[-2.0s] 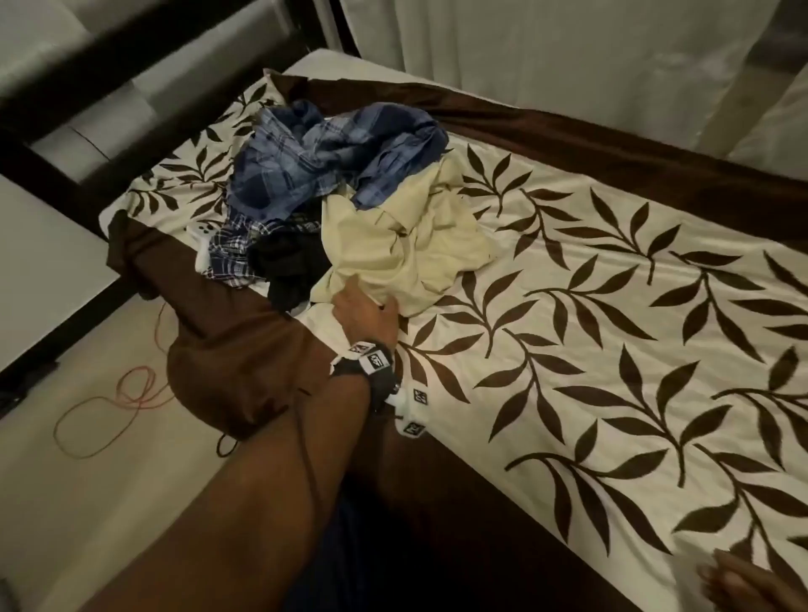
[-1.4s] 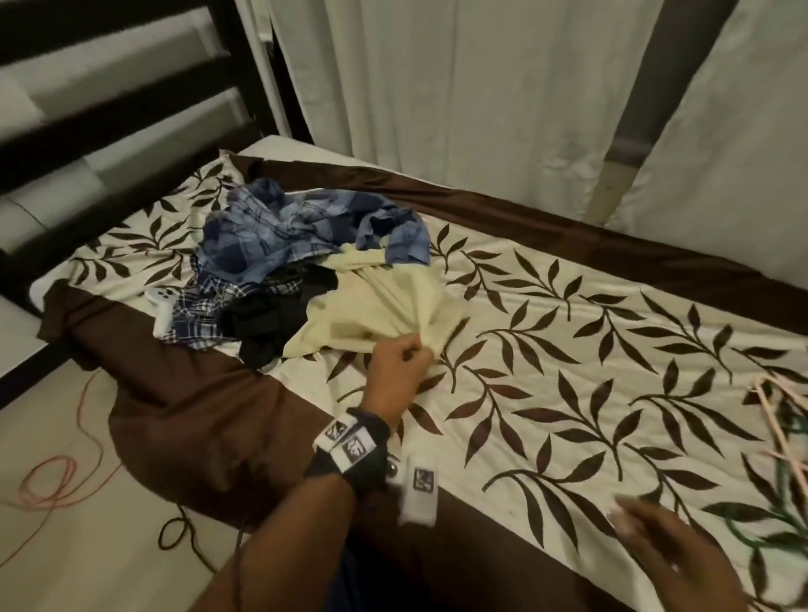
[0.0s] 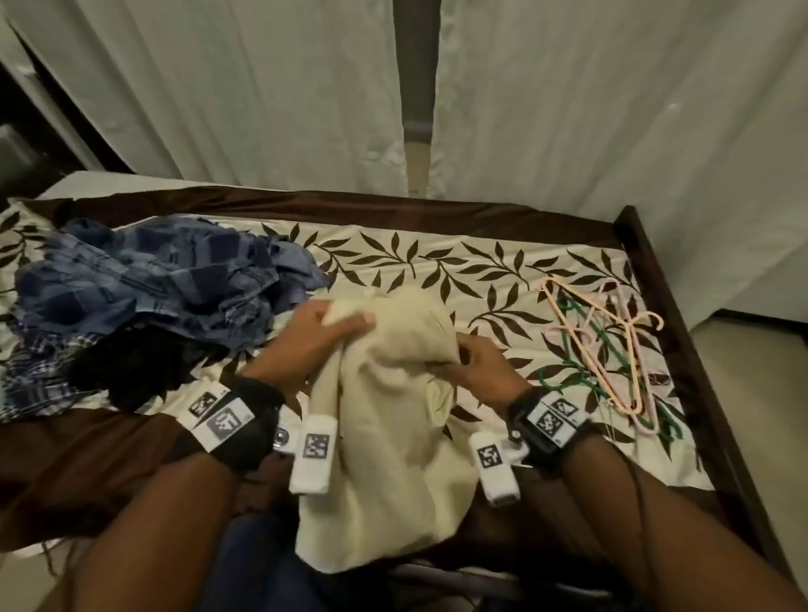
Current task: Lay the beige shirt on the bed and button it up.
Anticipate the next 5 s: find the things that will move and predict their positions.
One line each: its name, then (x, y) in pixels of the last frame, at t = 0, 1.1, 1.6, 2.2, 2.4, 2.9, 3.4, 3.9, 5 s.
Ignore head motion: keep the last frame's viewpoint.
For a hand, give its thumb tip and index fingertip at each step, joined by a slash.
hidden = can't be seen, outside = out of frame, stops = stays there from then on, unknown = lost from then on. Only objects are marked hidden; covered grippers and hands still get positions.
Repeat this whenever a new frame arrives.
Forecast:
beige shirt: (385, 423) (423, 348) (430, 381) (455, 400) (456, 438) (485, 426) (534, 444) (507, 416) (522, 249)
left hand: (374, 321)/(377, 330) (422, 333)/(440, 336) (372, 355)/(382, 317) (412, 326)/(433, 340) (462, 397)/(494, 340) (456, 373)/(449, 325) (509, 364)/(515, 333) (421, 225)/(417, 238) outside
right hand: (436, 369)/(434, 352) (533, 288)/(538, 227) (537, 306)/(523, 326) (543, 331)/(549, 314) (472, 376)/(470, 337) (555, 343)/(500, 324) (650, 302)/(597, 277) (655, 325)/(659, 277) outside

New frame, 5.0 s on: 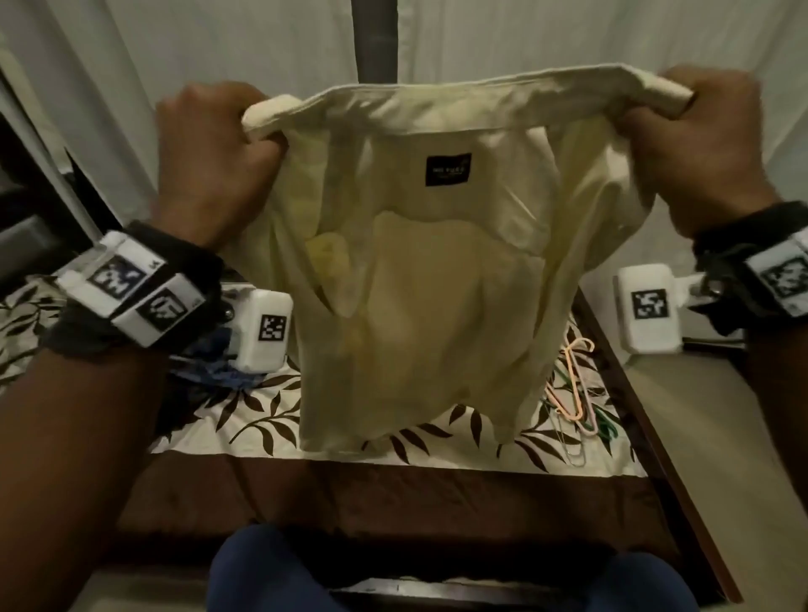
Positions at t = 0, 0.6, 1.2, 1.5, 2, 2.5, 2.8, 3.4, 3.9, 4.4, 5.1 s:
beige shirt: (436, 265) (442, 321) (428, 373) (421, 384) (423, 389) (418, 401) (425, 427) (434, 401) (434, 401) (434, 401) (423, 405)
orange plastic hanger: (568, 379) (568, 379) (568, 379) (568, 379) (568, 379) (568, 379) (568, 379) (568, 379) (535, 339) (468, 340) (460, 326)
left hand: (275, 118)/(282, 114) (325, 126)/(314, 128) (374, 270)/(354, 256) (374, 433)/(339, 438) (306, 429)/(287, 422) (353, 492)/(356, 472) (358, 502)/(368, 509) (368, 452)/(339, 456) (372, 428)/(368, 422) (417, 385)/(411, 327) (348, 332)/(339, 335)
right hand: (617, 103)/(623, 123) (554, 140)/(555, 140) (466, 262)/(477, 256) (486, 424)/(512, 407) (537, 405)/(555, 400) (507, 502)/(496, 483) (536, 522)/(529, 520) (549, 411)/(555, 402) (535, 385)/(571, 366) (514, 381)/(513, 343) (475, 361)/(486, 316)

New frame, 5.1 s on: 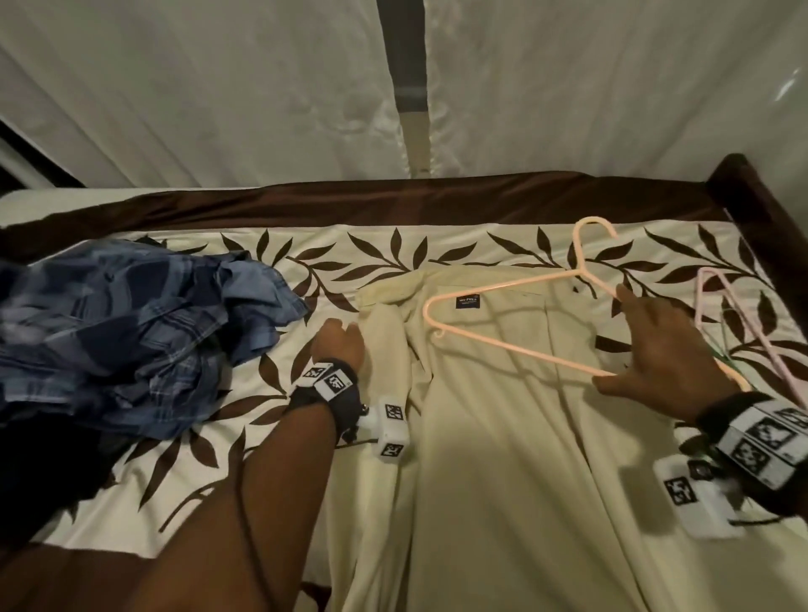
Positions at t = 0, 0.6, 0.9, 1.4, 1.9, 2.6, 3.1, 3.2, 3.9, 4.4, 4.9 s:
beige shirt: (486, 454) (482, 444) (475, 441) (489, 456) (491, 449) (491, 451) (500, 457) (493, 460) (471, 461) (463, 456) (473, 458)
orange plastic hanger: (568, 322) (536, 328) (508, 321) (494, 311) (483, 334) (472, 325) (469, 318) (466, 320) (465, 318) (473, 311) (473, 311)
left hand: (352, 321)/(340, 323) (347, 271)/(343, 270) (416, 240)/(418, 241) (497, 380)/(486, 327) (477, 367)/(460, 370) (468, 355)/(455, 369) (485, 350)/(471, 355) (489, 352)/(476, 360) (437, 336)/(439, 327) (460, 327)/(463, 322) (474, 325)/(475, 323)
right hand: (595, 391)/(621, 296) (563, 391)/(585, 300) (527, 377)/(545, 286) (502, 366)/(516, 284) (575, 323)/(602, 336) (572, 330)/(586, 337) (543, 348)/(546, 343) (501, 404)/(507, 403) (504, 357)/(503, 346) (478, 327)/(481, 321) (517, 332)/(524, 315)

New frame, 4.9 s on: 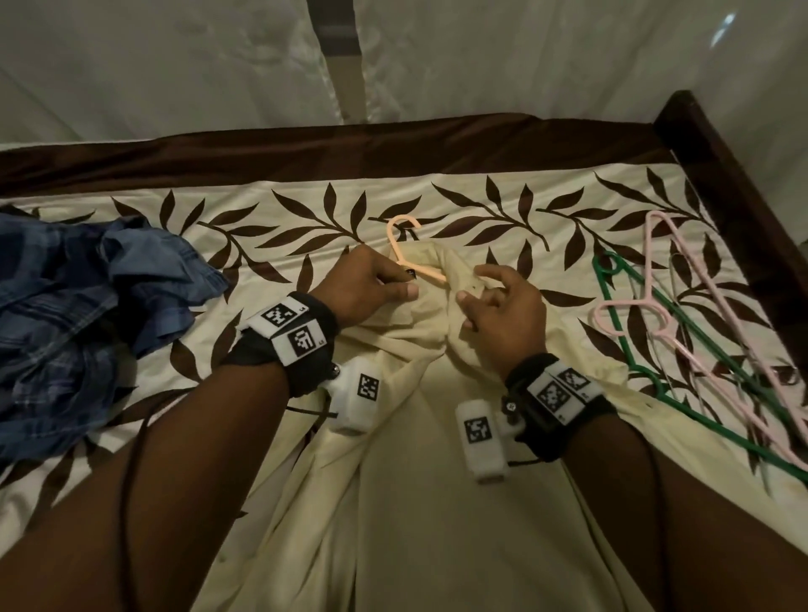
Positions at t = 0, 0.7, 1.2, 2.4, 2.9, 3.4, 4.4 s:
beige shirt: (423, 435) (433, 450) (432, 460) (432, 464) (426, 464) (430, 464) (439, 475)
left hand: (416, 287)/(418, 285) (448, 307)/(451, 300) (453, 312)/(452, 304) (455, 324)/(478, 304) (457, 330)/(451, 328) (425, 346)/(427, 343) (423, 349)/(415, 328)
right hand: (465, 292)/(472, 272) (459, 309)/(461, 295) (465, 318)/(472, 287) (454, 327)/(468, 316) (468, 331)/(472, 332) (457, 336)/(455, 323) (443, 347)/(439, 336)

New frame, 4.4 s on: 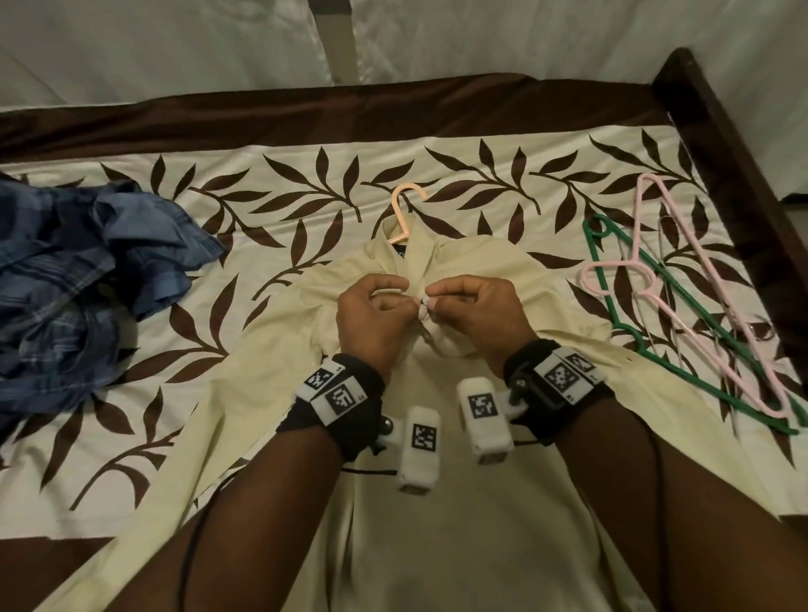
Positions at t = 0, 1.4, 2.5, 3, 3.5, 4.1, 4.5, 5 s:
beige shirt: (429, 423) (445, 425) (451, 426) (450, 424) (450, 422) (455, 422) (452, 424) (456, 418)
left hand: (415, 307)/(406, 287) (441, 321)/(442, 315) (447, 320)/(450, 313) (444, 321)/(447, 315) (449, 286)/(445, 318) (443, 321)/(444, 323) (441, 339)/(439, 334) (455, 324)/(437, 313)
right hand: (433, 304)/(430, 293) (460, 313)/(470, 291) (457, 324)/(461, 303) (450, 327)/(458, 307) (440, 326)/(451, 310) (456, 324)/(464, 313) (456, 327)/(459, 316) (465, 321)/(461, 313)

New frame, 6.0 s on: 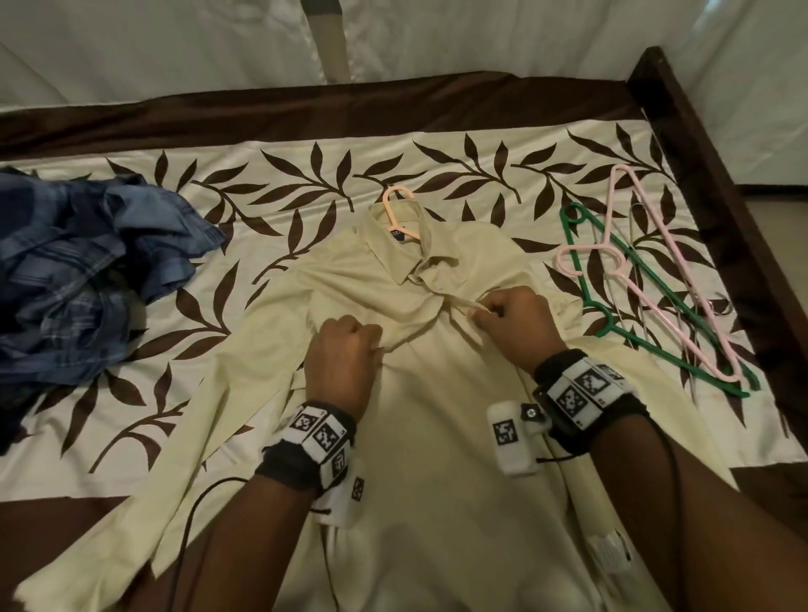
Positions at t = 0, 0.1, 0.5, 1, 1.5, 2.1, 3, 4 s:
beige shirt: (429, 391) (427, 397) (430, 410) (440, 405) (433, 411) stops
left hand: (375, 355)/(372, 349) (384, 373)/(385, 361) (424, 397)/(429, 393) (435, 371)/(431, 372) (433, 355)/(435, 364) (442, 354)/(440, 369) (440, 337)/(442, 354) (441, 356)/(434, 370)
right hand: (472, 310)/(477, 322) (465, 322)/(468, 332) (466, 348)/(464, 341) (467, 363)/(468, 353) (443, 352)/(443, 351) (451, 354)/(449, 358) (449, 351)/(455, 350) (454, 341)/(454, 363)

